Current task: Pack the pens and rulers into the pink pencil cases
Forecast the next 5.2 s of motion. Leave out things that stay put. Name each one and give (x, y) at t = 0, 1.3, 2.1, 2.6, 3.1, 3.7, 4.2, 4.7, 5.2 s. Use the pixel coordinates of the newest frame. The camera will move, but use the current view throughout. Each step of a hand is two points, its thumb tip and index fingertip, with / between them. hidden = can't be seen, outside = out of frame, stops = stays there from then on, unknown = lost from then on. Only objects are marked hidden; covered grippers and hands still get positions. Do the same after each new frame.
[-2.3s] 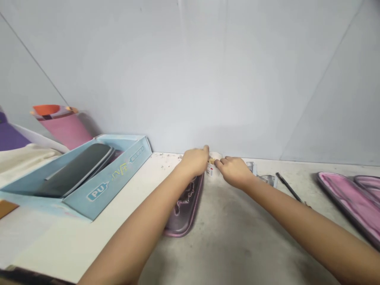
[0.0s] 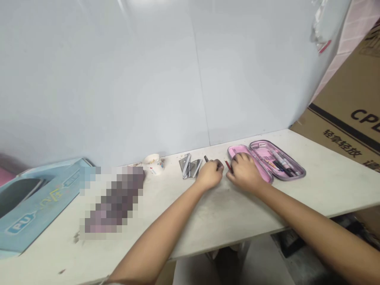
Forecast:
black pen: (207, 160) (217, 156) (225, 161) (228, 171) (227, 171) (241, 175) (282, 165) hidden hidden
left hand: (223, 167)/(223, 168) (198, 171)/(202, 159) (211, 171)/(209, 169) (224, 180)/(227, 173) (219, 180)/(222, 172) (223, 186)/(230, 170) (269, 169)/(284, 156) (234, 171)/(232, 166) (198, 185)/(199, 184)
right hand: (229, 171)/(233, 166) (223, 165)/(224, 165) (243, 165)/(245, 166) (244, 181)/(244, 178) (244, 182)/(239, 177) (263, 177)/(256, 173) (290, 173)/(289, 173) (266, 162)/(266, 160) (214, 178)/(217, 177)

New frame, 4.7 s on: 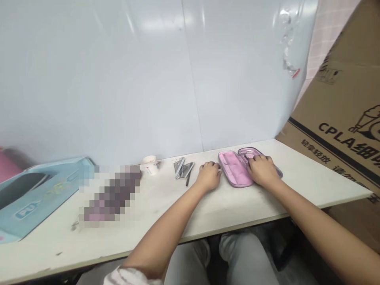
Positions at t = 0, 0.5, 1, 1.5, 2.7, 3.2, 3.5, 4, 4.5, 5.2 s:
black pen with gold trim: (189, 177) (187, 177) (234, 157) (254, 162) hidden hidden hidden hidden hidden hidden
long gray set square: (179, 167) (179, 167) (179, 167) (179, 167) (174, 169) (205, 150) (231, 164) (232, 168) stops
gray protractor: (187, 169) (187, 169) (187, 169) (187, 169) (187, 169) (187, 169) (187, 169) (188, 171) (189, 172) (202, 172)
left hand: (220, 173)/(220, 169) (189, 185)/(190, 185) (241, 176)/(240, 172) (261, 176)/(256, 167) (168, 163)/(174, 166) (207, 159)/(209, 150) (234, 175)/(238, 164) (197, 168)/(199, 164) (184, 181)/(188, 174) (198, 161)/(201, 164)
right hand: (248, 165)/(250, 164) (202, 178)/(206, 178) (240, 163)/(242, 167) (260, 165)/(266, 165) (175, 178)/(178, 179) (213, 160)/(212, 155) (239, 168)/(237, 165) (207, 171)/(206, 170) (192, 179)/(190, 175) (204, 175)/(205, 175)

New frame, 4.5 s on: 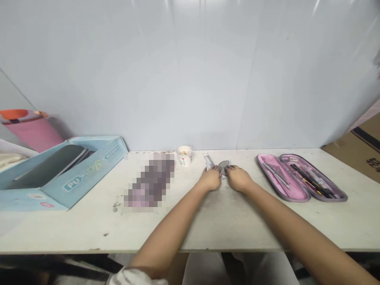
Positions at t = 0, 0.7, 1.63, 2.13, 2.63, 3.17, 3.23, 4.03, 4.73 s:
gray protractor: (224, 167) (240, 170) (279, 176) (279, 176) (279, 176) hidden hidden hidden hidden
clear gray straight ruler: (208, 162) (208, 162) (208, 162) (208, 162) (218, 160) (280, 163) (279, 164) (284, 176) hidden
small gray set square: (212, 171) (212, 171) (212, 171) (205, 165) (205, 172) (205, 172) (205, 172) (205, 175) (280, 160)
left hand: (221, 175)/(223, 169) (240, 157)/(239, 161) (242, 169)/(234, 158) (209, 163)/(210, 164) (223, 155)/(221, 156) (316, 171)/(302, 159) (317, 173)/(304, 162) (207, 160)/(205, 164) (269, 177)/(275, 167)
right hand: (228, 175)/(225, 170) (245, 174)/(243, 173) (256, 170)/(250, 166) (222, 165)/(220, 164) (222, 174)/(218, 171) (289, 173)/(278, 168) (291, 177)/(281, 172) (206, 177)/(208, 175) (282, 168)/(279, 157)

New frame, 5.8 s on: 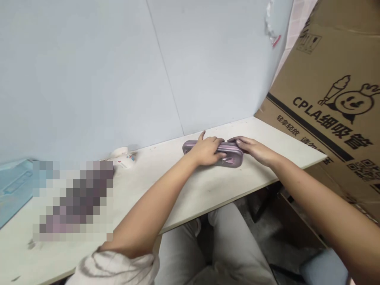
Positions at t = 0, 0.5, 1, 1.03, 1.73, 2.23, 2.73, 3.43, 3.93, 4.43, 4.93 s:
pink pencil case with embossed figure: (215, 153) (240, 150) (273, 164) (274, 164) (272, 160) (253, 156) (238, 158) (198, 164) (170, 173) (124, 196) (110, 192)
purple-pink pencil case with embossed figure: (77, 203) (77, 203) (77, 203) (77, 203) (77, 203) (77, 203) (77, 203) (77, 203) (77, 203) (77, 203) (61, 217)
left hand: (226, 155)/(225, 141) (240, 147)/(238, 136) (288, 167)/(286, 152) (290, 168)/(289, 153) (297, 162)/(288, 152) (261, 142)/(260, 142) (206, 154)/(213, 155) (166, 134)/(181, 131) (153, 161)/(157, 156) (117, 185)/(118, 180) (68, 196)/(67, 209)
right hand: (237, 142)/(229, 141) (256, 165)/(254, 162) (319, 181)/(315, 183) (323, 181)/(319, 183) (279, 140)/(289, 148) (270, 150)/(269, 146) (267, 145)/(262, 144) (200, 151)/(207, 146) (174, 148)/(177, 153) (132, 174)/(135, 168) (75, 216)/(88, 208)

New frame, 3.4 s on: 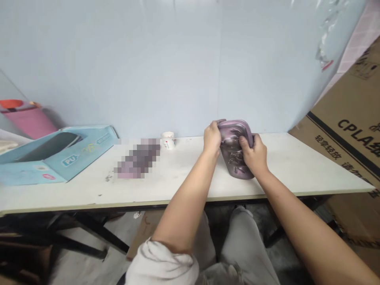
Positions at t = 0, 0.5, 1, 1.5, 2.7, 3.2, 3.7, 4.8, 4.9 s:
pink pencil case with embossed figure: (236, 149) (206, 155) (165, 165) (158, 158) stops
purple-pink pencil case with embossed figure: (138, 159) (138, 159) (138, 159) (129, 165) (211, 119) (227, 146) (232, 153) (215, 135) (226, 129)
left hand: (216, 122)/(227, 122) (196, 142)/(197, 140) (163, 155)/(163, 153) (133, 153)/(129, 162) (195, 117)/(209, 118) unknown
right hand: (241, 138)/(244, 139) (213, 137)/(213, 143) (173, 151)/(175, 148) (136, 167)/(142, 165) (229, 151)/(227, 155) (233, 143)/(231, 138) (254, 155)/(250, 150) (219, 134)/(216, 125) (232, 126)/(229, 113)

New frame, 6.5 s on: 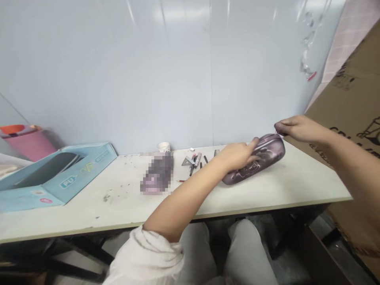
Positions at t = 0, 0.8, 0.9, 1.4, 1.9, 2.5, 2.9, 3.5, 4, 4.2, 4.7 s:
purple-pink pencil case with embossed figure: (255, 158) (228, 154) stops
white pen: (198, 160) (196, 154) (195, 153) (194, 149) (192, 148) (190, 146) (216, 147) (216, 149) (208, 150) stops
long black pen: (207, 160) (207, 160) (207, 160) (205, 161) (207, 164) (209, 168) stops
left hand: (261, 158)/(258, 141) (199, 155)/(196, 155) (200, 154)/(197, 153) (186, 140)/(192, 143) (193, 157)/(191, 157) (190, 144)/(189, 145) (213, 153)/(213, 154) (209, 154)/(207, 159) (201, 155)/(201, 160) (200, 155)/(200, 160) (200, 157)/(199, 163)
right hand: (271, 132)/(278, 138) (225, 146)/(226, 143) (212, 148)/(213, 147) (205, 172)/(209, 177) (194, 161)/(196, 161) (197, 150)/(198, 153) (222, 147)/(223, 152) (226, 148)/(225, 151) (218, 149)/(218, 152) stops

